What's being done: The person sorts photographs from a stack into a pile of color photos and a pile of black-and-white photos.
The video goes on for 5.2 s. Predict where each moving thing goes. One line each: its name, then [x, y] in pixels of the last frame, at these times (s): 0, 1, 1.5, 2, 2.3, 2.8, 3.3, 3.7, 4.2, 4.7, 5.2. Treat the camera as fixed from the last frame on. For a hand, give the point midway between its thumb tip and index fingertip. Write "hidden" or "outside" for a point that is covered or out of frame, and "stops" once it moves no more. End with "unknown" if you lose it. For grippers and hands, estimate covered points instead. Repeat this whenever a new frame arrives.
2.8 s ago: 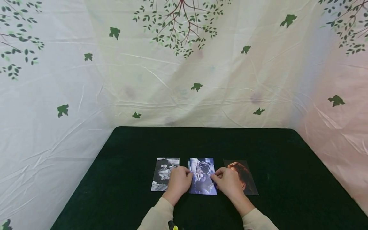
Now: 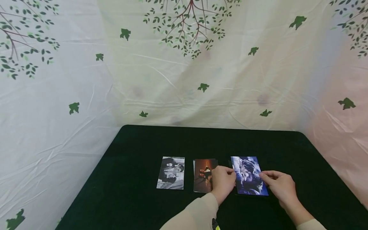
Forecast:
left hand: [235, 170] [234, 178] [235, 177] [234, 177] [229, 169] [196, 160] [194, 168] [195, 171] [198, 173] stops
right hand: [261, 173] [257, 177] [256, 178] [257, 177] [258, 174] [235, 170] [218, 174] stops

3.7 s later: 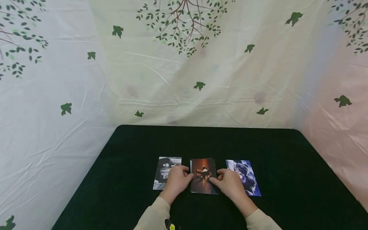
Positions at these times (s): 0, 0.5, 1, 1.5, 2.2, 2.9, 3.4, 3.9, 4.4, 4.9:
dark orange color photo: [204, 176] [203, 176] [203, 176] [204, 176] [204, 176] [204, 173] [205, 170] [209, 169] [229, 171] [244, 174]
left hand: [192, 171] [194, 174] [195, 174] [196, 173] [194, 172] [192, 169] [193, 166] [198, 164] [217, 166] [231, 169]
right hand: [214, 175] [213, 175] [213, 175] [214, 174] [213, 173] [215, 171] [218, 166] [223, 165] [242, 167] [256, 170]

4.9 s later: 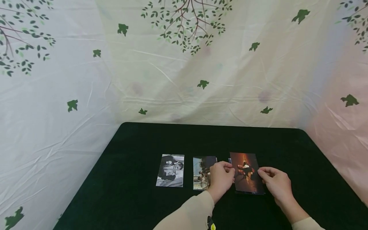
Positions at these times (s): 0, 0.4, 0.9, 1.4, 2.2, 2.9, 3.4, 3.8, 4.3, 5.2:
left hand: [234, 168] [234, 169] [233, 172] [233, 172] [234, 173] [224, 164] [189, 161] [191, 166] [194, 170] [197, 173]
right hand: [259, 169] [258, 170] [257, 172] [257, 174] [256, 174] [259, 170] [229, 169] [218, 171] [217, 174] [215, 176]

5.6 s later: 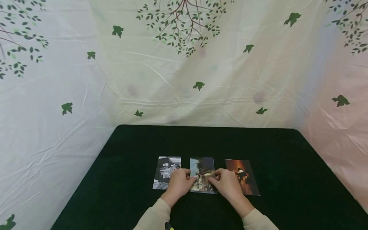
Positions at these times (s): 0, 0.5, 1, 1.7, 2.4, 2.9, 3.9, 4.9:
outdoor scene color photo: [203, 175] [203, 175] [201, 172] [171, 174] [168, 173] [168, 173] [236, 172] [240, 177]
left hand: [194, 175] [194, 174] [190, 169] [164, 171] [159, 171] [159, 171] [225, 173] [229, 179]
right hand: [212, 177] [212, 175] [211, 172] [184, 175] [178, 175] [178, 174] [248, 172] [253, 177]

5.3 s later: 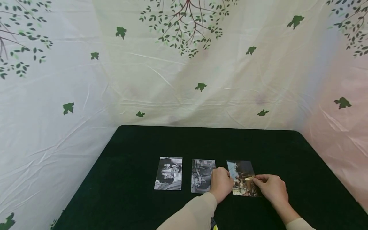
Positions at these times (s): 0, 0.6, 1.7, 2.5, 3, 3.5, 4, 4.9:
grayish black-and-white scene photo: [204, 176] [204, 176] [204, 176] [204, 176] [204, 177] [204, 176] [205, 174] [187, 174]
left hand: [231, 180] [232, 178] [191, 170] [195, 176] [196, 176] [196, 176] [194, 173] [176, 170]
right hand: [255, 179] [255, 178] [218, 172] [215, 177] [214, 177] [214, 176] [215, 171] [200, 172]

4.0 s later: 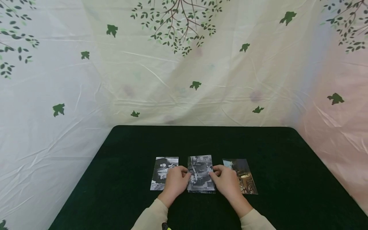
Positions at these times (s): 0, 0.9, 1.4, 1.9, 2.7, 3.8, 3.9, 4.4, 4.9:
grayish black-and-white scene photo: [201, 172] [183, 174] [164, 174] stops
left hand: [190, 172] [172, 170] [154, 172] [154, 171] [156, 171] [174, 167] [181, 168] [192, 176] [195, 178]
right hand: [211, 170] [196, 171] [176, 173] [175, 172] [177, 172] [203, 164] [210, 165] [212, 172] [210, 174]

